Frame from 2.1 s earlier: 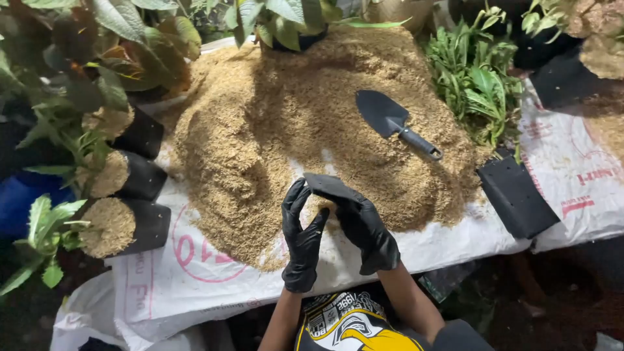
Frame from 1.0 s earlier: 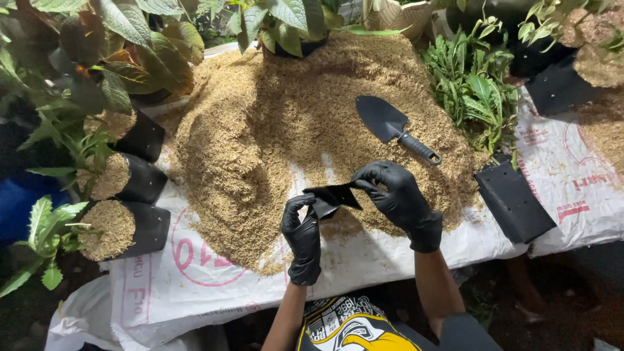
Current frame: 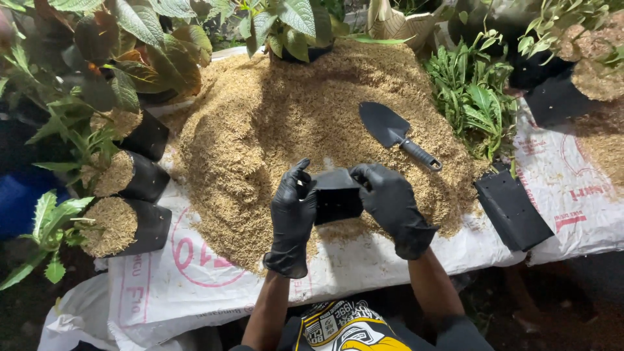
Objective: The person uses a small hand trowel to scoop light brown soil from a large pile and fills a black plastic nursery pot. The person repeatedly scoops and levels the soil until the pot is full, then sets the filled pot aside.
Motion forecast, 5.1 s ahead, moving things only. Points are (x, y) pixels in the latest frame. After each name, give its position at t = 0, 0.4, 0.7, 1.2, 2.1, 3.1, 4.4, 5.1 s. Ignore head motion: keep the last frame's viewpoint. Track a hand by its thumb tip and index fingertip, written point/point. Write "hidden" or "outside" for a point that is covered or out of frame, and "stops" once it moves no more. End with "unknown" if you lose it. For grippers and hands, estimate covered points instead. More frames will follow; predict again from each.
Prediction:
black plastic nursery pot: (337, 195) (347, 207) (339, 201) (335, 188) (331, 185) (329, 186) (335, 178) (332, 178)
black hand trowel: (400, 138) (400, 138) (400, 138) (400, 138) (400, 138) (400, 138) (401, 137) (358, 182)
left hand: (313, 180)/(307, 161) (324, 204)/(327, 209) (332, 188)/(338, 175) (327, 189)/(334, 168) (325, 190)/(334, 155) (317, 173)/(319, 167) (319, 179)/(322, 159) (317, 178)/(315, 154)
right hand: (355, 187)/(354, 174) (375, 198)/(370, 180) (343, 197)/(341, 180) (358, 198)/(357, 181) (358, 198)/(360, 183) (347, 197)/(350, 186) (403, 144)/(414, 137) (376, 189)/(378, 188)

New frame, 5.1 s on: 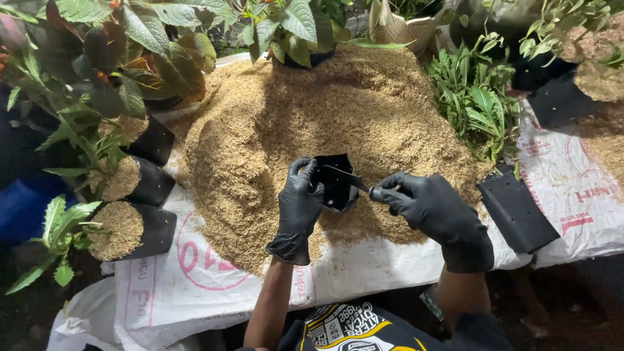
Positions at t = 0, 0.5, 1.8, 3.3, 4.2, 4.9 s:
black hand trowel: (361, 187) (351, 185) (347, 133) (355, 181) (354, 183) (405, 139)
left hand: (320, 183)/(318, 159) (321, 187)/(323, 161) (322, 185)/(321, 159) (317, 184)/(324, 159) (315, 188)/(320, 162) (327, 173)/(330, 174)
right hand: (379, 194)/(381, 193) (350, 186)/(358, 190) (367, 133)/(379, 131) (356, 181)/(360, 175) (356, 184)/(358, 180) (416, 152)/(434, 147)

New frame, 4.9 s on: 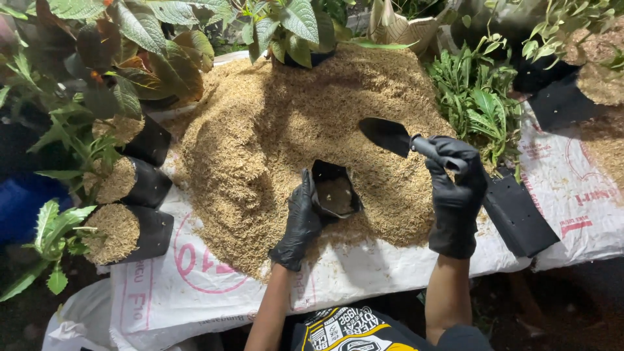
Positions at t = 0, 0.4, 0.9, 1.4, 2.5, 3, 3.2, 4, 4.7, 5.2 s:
black hand trowel: (409, 142) (413, 119) (355, 125) (354, 130) (358, 182) (365, 178) (350, 182) (366, 186) (365, 137) (412, 126)
left hand: (326, 174)/(329, 175) (349, 219)/(308, 164) (349, 215)/(306, 162) (346, 213)/(304, 163) (325, 172)/(335, 163) (343, 198)/(306, 160) (344, 203)/(306, 160) (333, 201)/(331, 201) (340, 205)/(309, 168) (345, 209)/(307, 164)
right hand: (418, 154)/(436, 150) (423, 125)/(438, 128) (366, 121)/(373, 121) (374, 130)/(381, 126) (363, 181)/(375, 171) (362, 173)/(365, 170) (355, 179)/(364, 172) (370, 182)/(371, 179) (371, 146)/(384, 140) (429, 128)/(444, 132)

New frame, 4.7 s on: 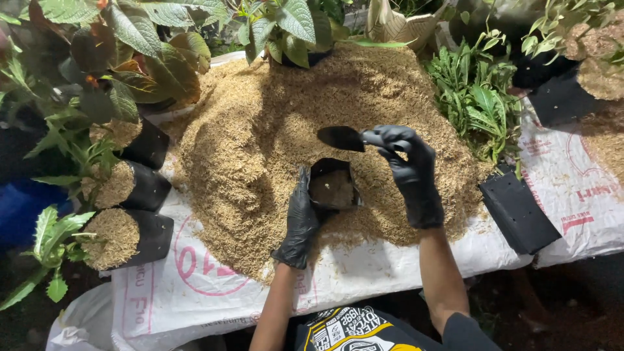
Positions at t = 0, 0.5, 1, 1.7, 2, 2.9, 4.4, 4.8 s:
black hand trowel: (363, 138) (410, 127) (367, 135) (364, 136) (370, 138) (372, 175) (363, 189) (346, 140)
left hand: (339, 207)/(307, 170) (344, 211)/(306, 167) (344, 210)/(304, 166) (344, 214)/(303, 168) (344, 213)/(305, 167) (303, 181)/(297, 169) (311, 185)/(308, 176) (346, 217)/(320, 170)
right hand: (369, 147)/(382, 142) (427, 129)/(442, 133) (380, 136)/(391, 130) (380, 132)/(389, 126) (392, 134)/(399, 128) (390, 172)/(403, 164) (368, 193)/(377, 190) (362, 143)/(376, 134)

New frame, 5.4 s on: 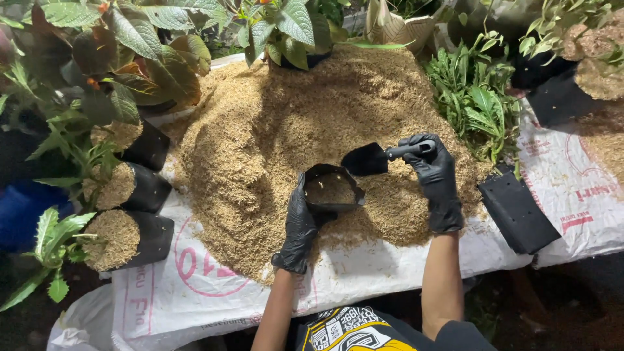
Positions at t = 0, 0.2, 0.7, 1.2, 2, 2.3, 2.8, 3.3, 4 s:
black hand trowel: (386, 156) (397, 134) (377, 131) (342, 137) (359, 143) (371, 160) (364, 183) (370, 182) (373, 150)
left hand: (345, 218)/(317, 176) (346, 217)/(318, 173) (344, 216)/(319, 171) (344, 214)/(317, 170) (339, 197)/(322, 167) (322, 183)/(322, 165) (355, 216)/(310, 170) (326, 214)/(321, 210) (339, 221)/(298, 176)
right hand: (400, 153)/(413, 143) (411, 139)/(429, 134) (392, 132)/(405, 127) (355, 133)/(362, 132) (386, 135)/(392, 130) (402, 153)/(409, 146) (384, 178)/(393, 171) (379, 185)/(386, 181) (385, 162)/(400, 162)

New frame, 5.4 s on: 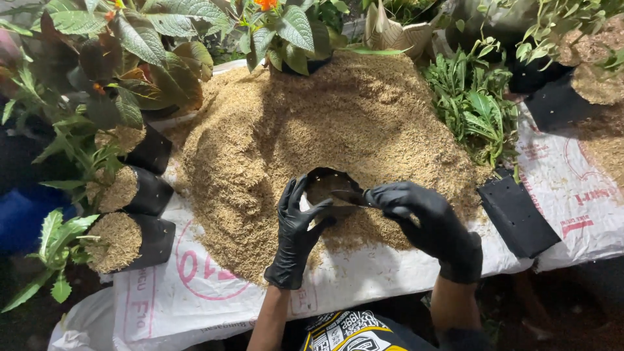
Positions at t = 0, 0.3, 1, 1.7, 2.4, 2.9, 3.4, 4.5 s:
black hand trowel: (365, 199) (352, 183) (351, 188) (403, 143) (374, 142) (343, 144) (359, 141) (383, 187)
left hand: (335, 217)/(329, 200) (320, 210)/(320, 209) (324, 193)/(310, 174) (342, 229)/(314, 182) (344, 221)/(311, 176) (345, 219)/(309, 175) (341, 218)/(301, 173) (324, 213)/(319, 200)
right hand: (376, 207)/(381, 204) (366, 196)/(363, 192) (361, 195)/(362, 192) (414, 157)/(428, 155) (389, 140)/(399, 139) (355, 136)/(360, 135) (377, 136)/(384, 133) (401, 186)/(414, 181)

